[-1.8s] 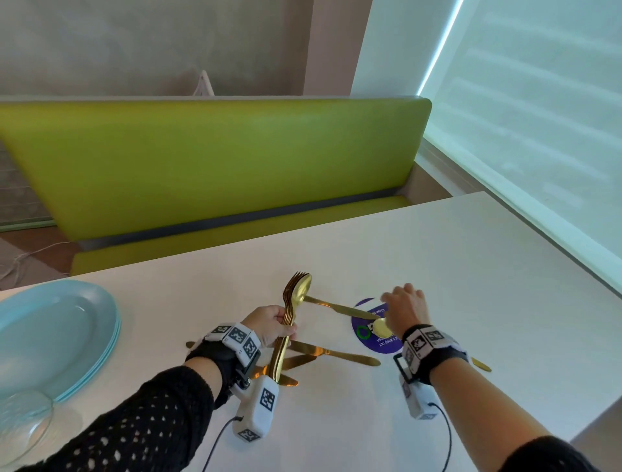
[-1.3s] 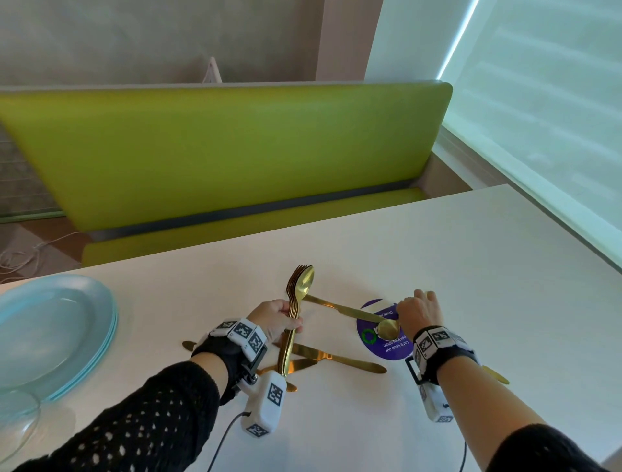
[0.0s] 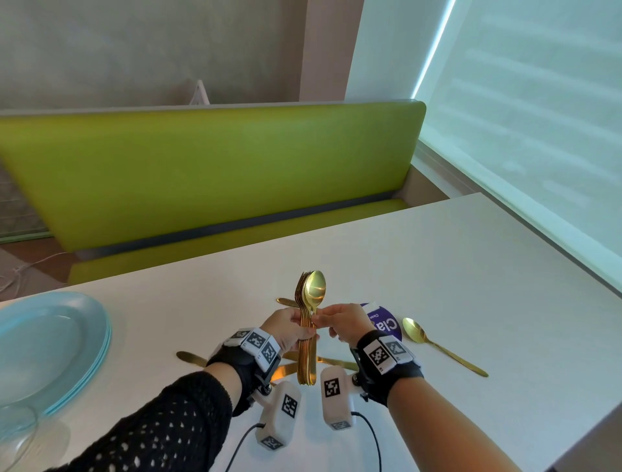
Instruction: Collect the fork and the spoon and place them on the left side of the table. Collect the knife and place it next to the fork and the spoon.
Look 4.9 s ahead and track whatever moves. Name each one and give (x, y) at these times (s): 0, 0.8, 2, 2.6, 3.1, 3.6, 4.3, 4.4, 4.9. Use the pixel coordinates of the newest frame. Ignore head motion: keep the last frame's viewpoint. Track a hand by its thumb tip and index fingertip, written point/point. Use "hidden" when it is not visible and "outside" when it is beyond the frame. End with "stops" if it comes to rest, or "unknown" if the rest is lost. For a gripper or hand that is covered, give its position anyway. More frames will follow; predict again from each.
bunch of gold forks and spoons: (306, 327) (316, 332) (334, 336) (258, 439) outside outside outside outside hidden
gold spoon: (441, 348) (440, 345) (366, 353) hidden hidden hidden hidden hidden hidden
left hand: (313, 334)/(313, 323) (325, 339)/(325, 328) (342, 343)/(344, 332) (271, 457)/(271, 432) outside outside outside outside outside
right hand: (311, 316)/(315, 318) (424, 327)/(435, 329) (344, 333)/(348, 339) (267, 432)/(267, 444) outside outside outside outside outside

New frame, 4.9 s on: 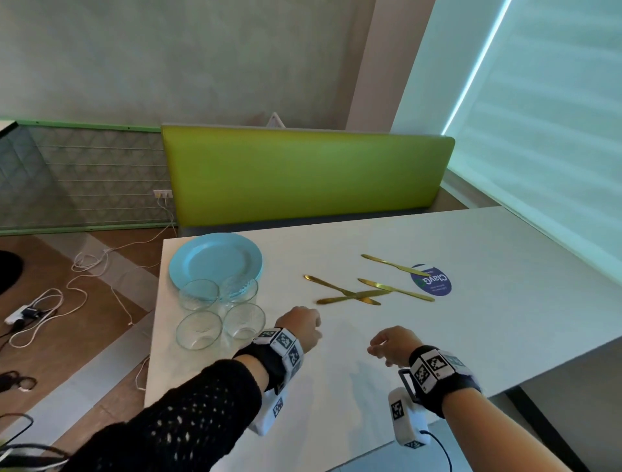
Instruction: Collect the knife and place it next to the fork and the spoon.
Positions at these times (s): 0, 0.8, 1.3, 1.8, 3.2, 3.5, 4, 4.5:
gold knife: (352, 296) (359, 295) (349, 275) (317, 244) (330, 247) (337, 247) (349, 247) (343, 256)
gold knife: (342, 290) (342, 290) (342, 290) (332, 284) (350, 255) stops
left hand: (319, 328)/(317, 320) (343, 293)/(339, 293) (338, 279)/(338, 281) (315, 250)/(320, 254) (325, 257)/(324, 261) (341, 259)/(349, 261) (341, 266)/(350, 263) (339, 264)/(344, 265)
right hand: (368, 347)/(371, 346) (407, 292)/(408, 295) (393, 294)/(393, 296) (349, 285)/(345, 286) (348, 249)/(345, 254) (344, 247)/(339, 253) (355, 274)/(355, 269) (398, 281)/(393, 278)

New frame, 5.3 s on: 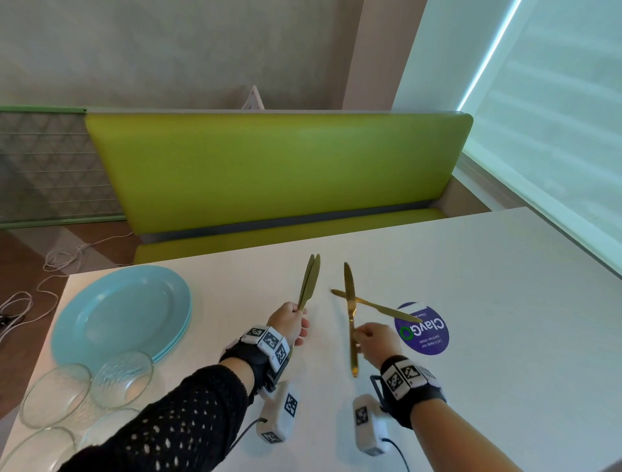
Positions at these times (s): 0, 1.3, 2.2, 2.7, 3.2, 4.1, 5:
gold knife: (301, 302) (291, 295) (296, 299) (296, 311) (290, 391) outside outside
gold knife: (351, 319) (299, 288) hidden hidden hidden hidden hidden
gold knife: (377, 307) (376, 304) (356, 323) (332, 349) outside hidden hidden
left hand: (297, 311)/(306, 312) (291, 301)/(295, 297) (300, 306)/(303, 302) (297, 352)/(297, 331) outside outside outside
right hand: (357, 334)/(349, 339) (372, 304)/(367, 299) (359, 319)/(354, 314) (321, 346)/(318, 341) outside outside outside

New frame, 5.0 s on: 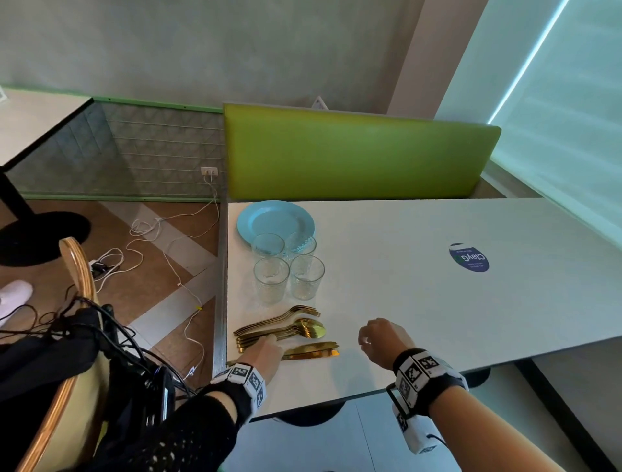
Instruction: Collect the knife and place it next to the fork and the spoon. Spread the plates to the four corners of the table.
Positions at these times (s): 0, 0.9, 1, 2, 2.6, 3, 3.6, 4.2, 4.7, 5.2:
light blue plate: (276, 225) (276, 225) (276, 225) (278, 222) (321, 153) (393, 192) (472, 258) (444, 303) (434, 314) (430, 315)
light blue plate: hidden hidden hidden hidden hidden (375, 211) (388, 236) (359, 224) (359, 227) (376, 227)
left hand: (279, 351)/(272, 357) (285, 213)/(289, 209) (273, 202)/(273, 197) (246, 223)/(238, 215) (281, 149)/(275, 153) (344, 169)/(320, 189) (361, 213)/(350, 223) (330, 200)/(318, 209) (330, 200)/(319, 209) (346, 198)/(337, 207)
right hand: (364, 337)/(359, 340) (345, 270)/(345, 271) (338, 249)/(340, 250) (307, 225)/(312, 215) (365, 163)/(364, 153) (447, 207)/(441, 212) (524, 273)/(512, 276) (482, 326)/(474, 328) (456, 343)/(454, 347) (467, 331)/(469, 339)

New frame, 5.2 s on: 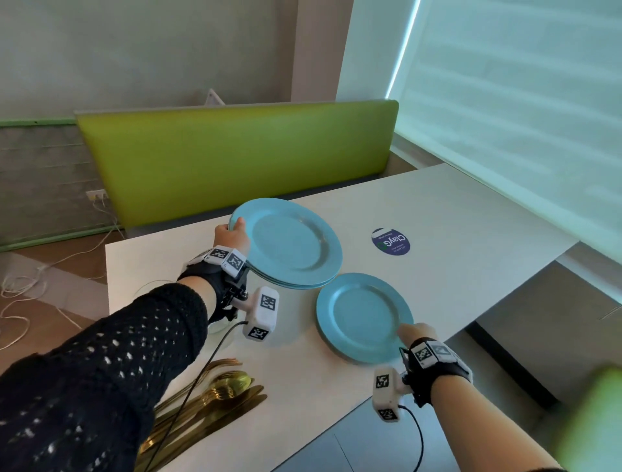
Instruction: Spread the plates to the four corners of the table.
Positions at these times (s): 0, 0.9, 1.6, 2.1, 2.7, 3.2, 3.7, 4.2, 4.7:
light blue plate: (286, 241) (415, 225) (461, 266) stops
light blue plate: hidden (406, 225) (367, 211) (370, 214) (381, 215) (366, 218) (334, 223) (306, 233) (297, 226)
light blue plate: hidden hidden hidden hidden hidden (344, 209) (247, 206) (233, 215) (236, 212)
left hand: (240, 218)/(234, 229) (365, 193)/(362, 211) (337, 193)/(327, 203) (342, 195)/(332, 205) (350, 196)/(341, 207) (313, 191)/(312, 214) (204, 197)/(203, 215) (187, 207)/(190, 226) (189, 205)/(191, 223)
right hand: (400, 331)/(404, 336) (459, 219)/(457, 227) (498, 273)/(490, 282) (486, 278)/(481, 290) (476, 256)/(484, 265) (402, 213)/(398, 222) (365, 223)/(362, 231) (327, 232)/(328, 241) (308, 230)/(317, 239)

